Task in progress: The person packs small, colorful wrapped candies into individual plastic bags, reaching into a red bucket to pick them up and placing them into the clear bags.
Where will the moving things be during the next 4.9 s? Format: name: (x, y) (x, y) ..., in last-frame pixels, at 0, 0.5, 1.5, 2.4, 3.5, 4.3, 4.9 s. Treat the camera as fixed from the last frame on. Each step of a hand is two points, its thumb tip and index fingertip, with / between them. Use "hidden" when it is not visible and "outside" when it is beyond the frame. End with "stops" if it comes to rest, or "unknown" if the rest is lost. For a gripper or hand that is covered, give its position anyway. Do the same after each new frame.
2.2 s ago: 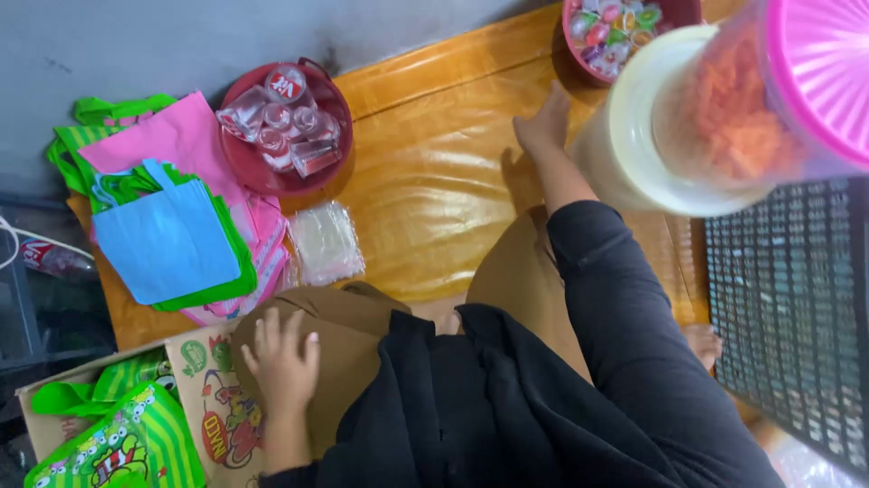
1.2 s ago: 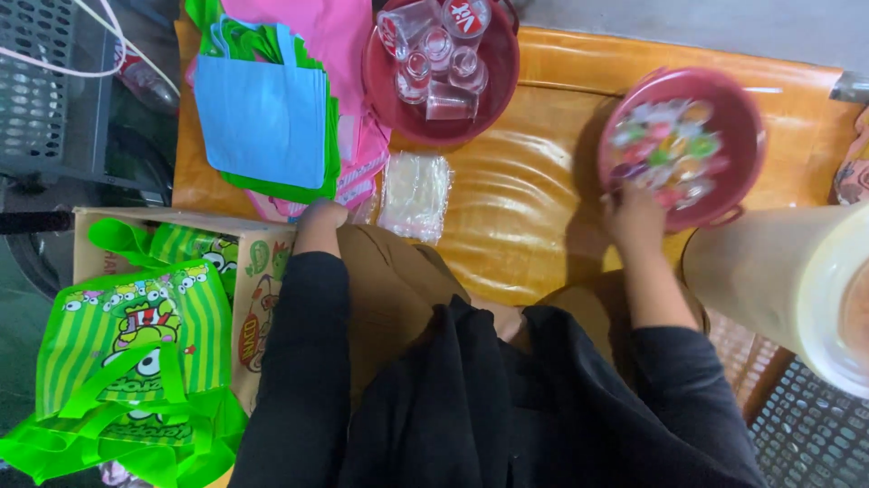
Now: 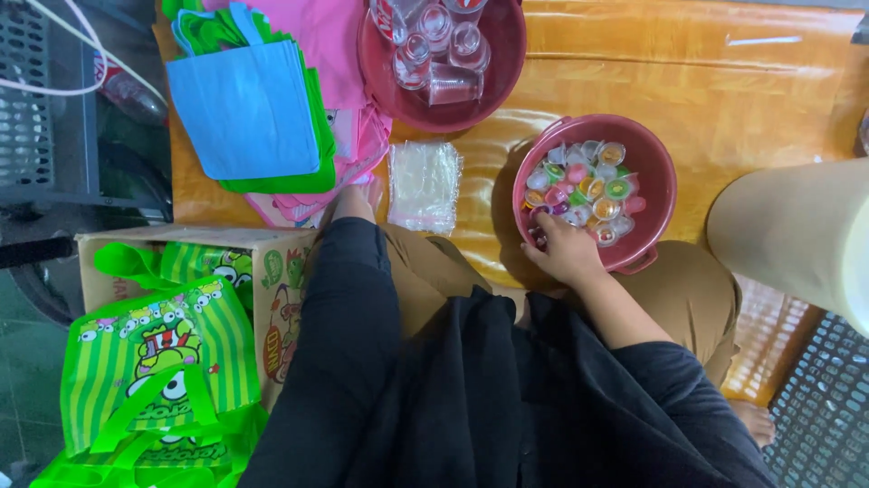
red bucket of jelly candies: (595, 194) (619, 189) (621, 200) (611, 216) (599, 222) stops
small clear plastic bag: hidden hidden (449, 189) (448, 222) (484, 246) (537, 265) (545, 334)
left hand: (373, 184)/(361, 182) (362, 185)/(381, 175) (464, 209)/(429, 183) (446, 237)/(416, 206) (523, 272)/(502, 263) (459, 265)/(521, 250) (535, 375)/(558, 308)
right hand: (526, 249)/(537, 230) (548, 247)/(558, 226) (589, 258)/(596, 241) (530, 243)/(543, 233) (507, 259)/(513, 240) (557, 253)/(555, 250) (781, 230)/(636, 206)

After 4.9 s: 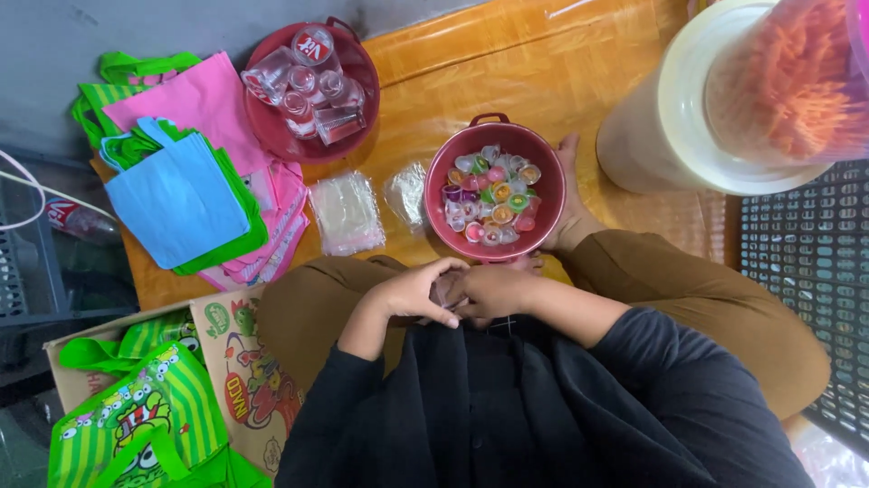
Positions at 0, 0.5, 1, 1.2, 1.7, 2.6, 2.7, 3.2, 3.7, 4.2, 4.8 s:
small clear plastic bag: (447, 289) (409, 225) (432, 233) (424, 233) (428, 236) (425, 238) (432, 236) (419, 234) (424, 236) (419, 247) (424, 234)
pale jelly candy cup: hidden hidden (435, 226) (425, 232) (429, 239) (426, 243) hidden hidden hidden hidden hidden
green jelly candy cup: hidden hidden hidden hidden hidden (451, 221) (436, 239) (418, 235) (421, 240) (416, 245) (413, 250)
purple jelly candy cup: hidden hidden hidden hidden hidden hidden hidden hidden (441, 195) (438, 211) (434, 234)
left hand: (458, 332)/(469, 269) (431, 231)/(404, 200) (458, 249)/(432, 212) (454, 239)/(433, 215) (457, 252)/(428, 222) (454, 249)/(427, 223) (450, 252)/(425, 223) (436, 239)/(415, 221) (448, 248)/(425, 222) (437, 247)/(412, 237) (401, 238)/(397, 227)
right hand: (570, 125)/(471, 153) (463, 231)/(456, 222) (442, 218)/(431, 209) (463, 205)/(455, 191) (458, 215)/(454, 204) (455, 235)/(442, 218) (448, 241)/(426, 218) (443, 219)/(449, 208) (439, 212)/(435, 188) (433, 281)/(429, 263) (437, 233)/(437, 216)

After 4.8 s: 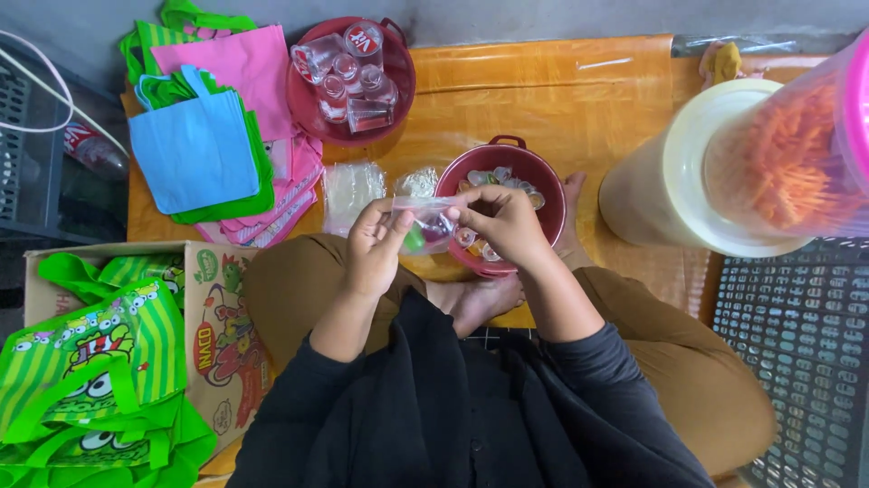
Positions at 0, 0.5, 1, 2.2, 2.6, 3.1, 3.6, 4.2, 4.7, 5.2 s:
small clear plastic bag: (428, 226) (425, 225) (422, 235) (499, 62) stops
small clear plastic bag: hidden hidden hidden hidden (411, 208) (411, 215) (425, 230) (419, 221) (422, 229) (423, 232)
green jelly candy cup: (414, 239) (410, 233) (417, 244) (495, 54) stops
purple jelly candy cup: (437, 228) (432, 226) hidden (505, 67) stops
left hand: (411, 213)/(409, 203) (404, 211)/(403, 206) (413, 222)/(413, 219) (422, 235)/(424, 225) (417, 229)/(419, 230) (401, 218)/(396, 219) (432, 244)/(423, 234) (409, 224)/(403, 226) stops
right hand: (445, 217)/(449, 202) (440, 222)/(440, 204) (423, 224)/(424, 223) (529, 163)/(525, 152) (496, 183)/(494, 166) (487, 198)/(484, 178) (434, 229)/(433, 219) (442, 217)/(449, 229) (443, 217)/(446, 230) (438, 231)/(438, 226)

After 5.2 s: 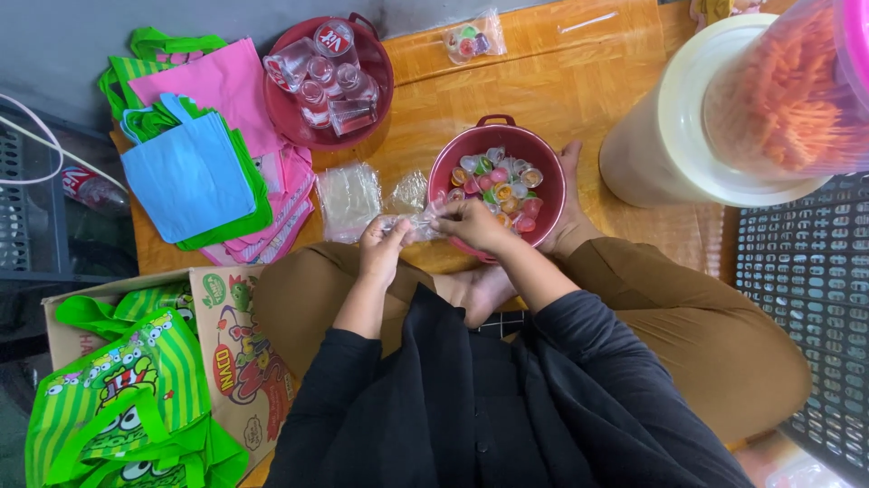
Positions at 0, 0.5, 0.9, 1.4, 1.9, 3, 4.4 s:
small clear plastic bag: (417, 226) (420, 225) (422, 250) (417, 247) (425, 241) (425, 264) (421, 226)
left hand: (407, 218)/(401, 223) (411, 222)/(407, 217) (433, 232)/(428, 221) (407, 219)/(415, 231) (424, 234)/(421, 229) (439, 278)/(445, 236) (445, 244)/(424, 207)
right hand: (431, 224)/(430, 219) (433, 222)/(431, 207) (433, 228)/(435, 227) (418, 234)/(430, 246) (434, 223)/(433, 219) (436, 269)/(430, 268) (481, 217)/(471, 208)

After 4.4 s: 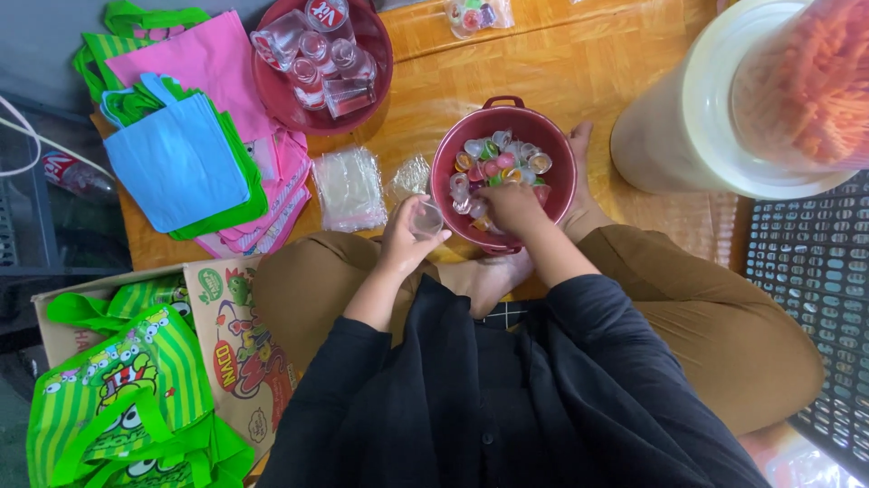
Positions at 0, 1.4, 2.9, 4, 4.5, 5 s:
small clear plastic bag: (426, 220) (430, 222) (437, 244) (434, 271) (438, 238) (428, 222)
orange jelly candy cup: hidden (463, 183) (435, 234) (442, 279) (448, 249) (437, 231)
green jelly candy cup: hidden hidden hidden (429, 263) (427, 241) (422, 225)
left hand: (452, 238)/(429, 199) (453, 241)/(436, 204) (448, 239)/(448, 209) (395, 228)/(455, 223) (438, 221)/(438, 224) (410, 206)/(407, 206)
right hand: (487, 206)/(476, 196) (453, 196)/(447, 175) (498, 192)/(485, 173) (445, 255)/(440, 249) (451, 221)/(449, 199) (454, 210)/(454, 203)

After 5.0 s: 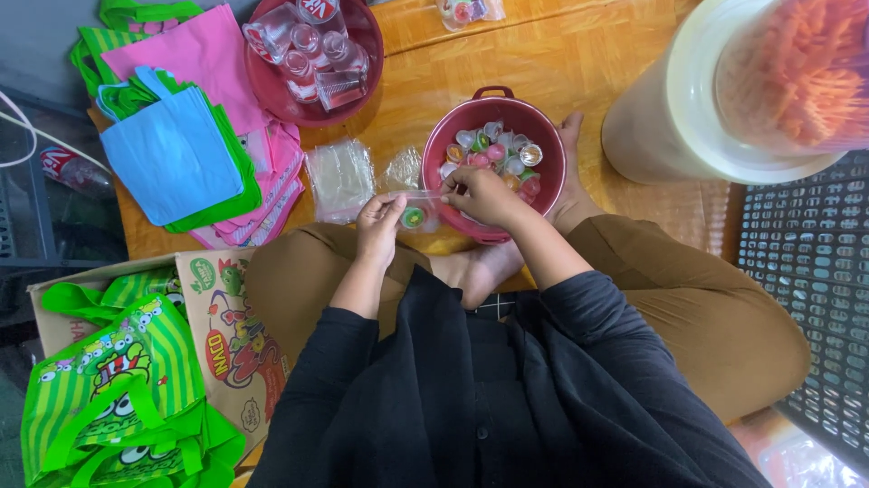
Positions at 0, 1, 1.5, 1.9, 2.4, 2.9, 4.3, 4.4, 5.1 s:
small clear plastic bag: (420, 213) (423, 218) (428, 219) (423, 213) (461, 198) (478, 49) stops
small clear plastic bag: hidden hidden hidden hidden hidden (404, 184) (423, 255) (426, 249) (433, 219)
green jelly candy cup: (413, 216) (422, 222) (425, 223) (418, 219) (455, 200) (485, 55) stops
left hand: (401, 196)/(399, 197) (419, 207)/(416, 204) (417, 209)/(418, 205) (403, 202)/(402, 201) (392, 189)/(399, 189) (417, 217)/(413, 210) (417, 213)/(414, 205) (415, 212)/(414, 203) (416, 194)/(420, 203)
right hand: (444, 200)/(445, 193) (424, 209)/(427, 203) (421, 210)/(425, 205) (440, 200)/(444, 196) (462, 174)/(457, 178) (499, 124)/(495, 107) (425, 238)/(420, 211) (426, 231)/(423, 211) (431, 205)/(439, 212)

